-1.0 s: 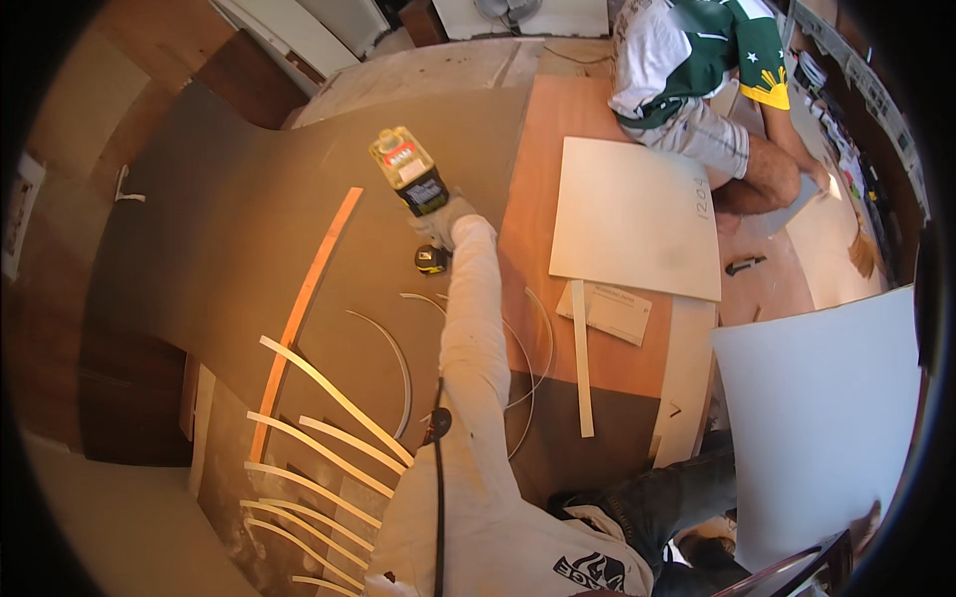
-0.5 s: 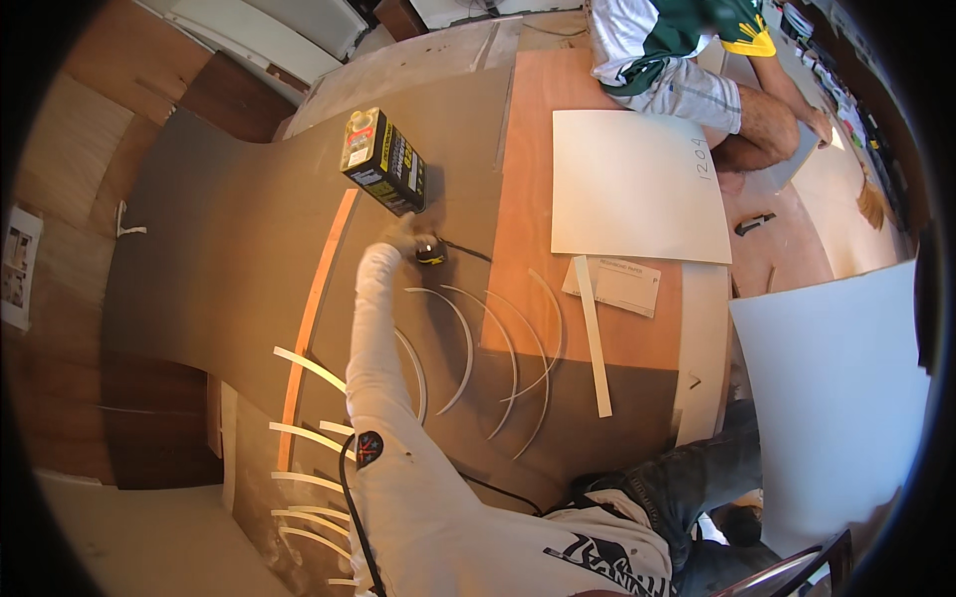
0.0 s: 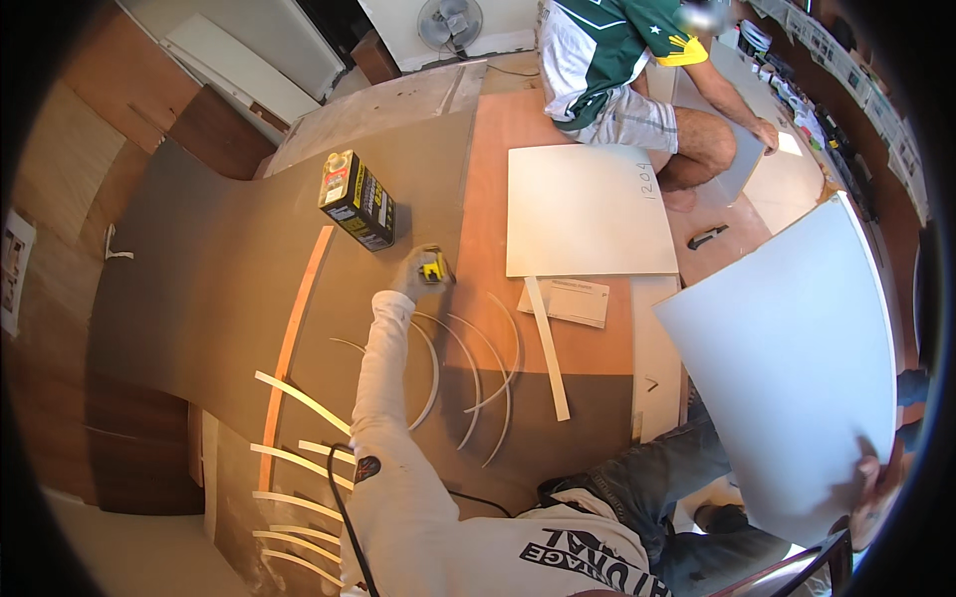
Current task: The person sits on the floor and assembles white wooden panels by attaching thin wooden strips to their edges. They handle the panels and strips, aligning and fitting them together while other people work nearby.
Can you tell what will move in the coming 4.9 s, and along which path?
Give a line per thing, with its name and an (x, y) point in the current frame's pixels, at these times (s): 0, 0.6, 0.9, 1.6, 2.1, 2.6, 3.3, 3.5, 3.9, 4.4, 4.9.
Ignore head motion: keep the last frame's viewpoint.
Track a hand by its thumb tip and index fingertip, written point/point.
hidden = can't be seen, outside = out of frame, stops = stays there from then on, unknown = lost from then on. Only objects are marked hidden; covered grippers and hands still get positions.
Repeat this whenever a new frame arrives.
yellow and black tape measure: (433, 270) (670, 428) (651, 376) (363, 333) (367, 331) (365, 331) (364, 325) (361, 324) (451, 332) (625, 340) hidden
plain white wooden panel: hidden (763, 416) (710, 371) (439, 224) (438, 215) (421, 211) (417, 207) (417, 207) (417, 207) (417, 207) hidden
left hand: (436, 262)/(438, 250) (656, 424)/(688, 405) (626, 379)/(650, 346) (381, 321)/(359, 331) (382, 325)/(361, 334) (379, 325)/(361, 335) (373, 324)/(355, 330) (371, 324)/(356, 325) (355, 312)/(356, 318) (613, 342)/(600, 323) (608, 384)/(589, 346)

